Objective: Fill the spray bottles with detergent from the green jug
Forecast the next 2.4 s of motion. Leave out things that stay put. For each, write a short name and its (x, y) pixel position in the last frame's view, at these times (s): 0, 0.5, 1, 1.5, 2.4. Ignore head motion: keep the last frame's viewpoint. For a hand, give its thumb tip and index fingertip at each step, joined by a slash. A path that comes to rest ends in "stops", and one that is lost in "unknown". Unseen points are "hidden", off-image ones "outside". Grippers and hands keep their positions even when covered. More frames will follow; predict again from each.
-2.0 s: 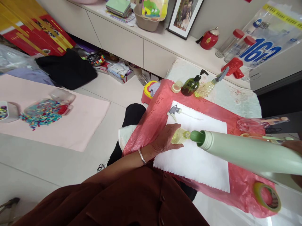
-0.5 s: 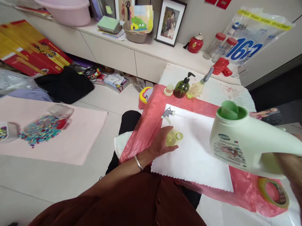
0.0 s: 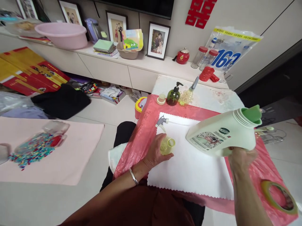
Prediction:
gray trigger spray head: (162, 121) (162, 121) (161, 122) (223, 100) (184, 142)
right hand: (235, 140)/(238, 142) (212, 163)/(216, 164) (164, 122)/(167, 120) (203, 108)/(206, 101) (176, 144)/(175, 135)

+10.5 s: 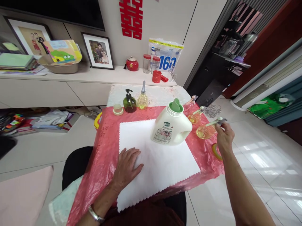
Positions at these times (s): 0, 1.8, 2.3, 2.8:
clear yellow spray bottle: (143, 101) (143, 101) (137, 107) (127, 118)
gray trigger spray head: (143, 87) (143, 87) (137, 88) (124, 91)
left hand: (140, 162)/(141, 153) (141, 163)/(142, 156) (140, 162)/(141, 156) (143, 165)/(124, 146)
right hand: (216, 124)/(216, 124) (132, 69)/(137, 68) unknown

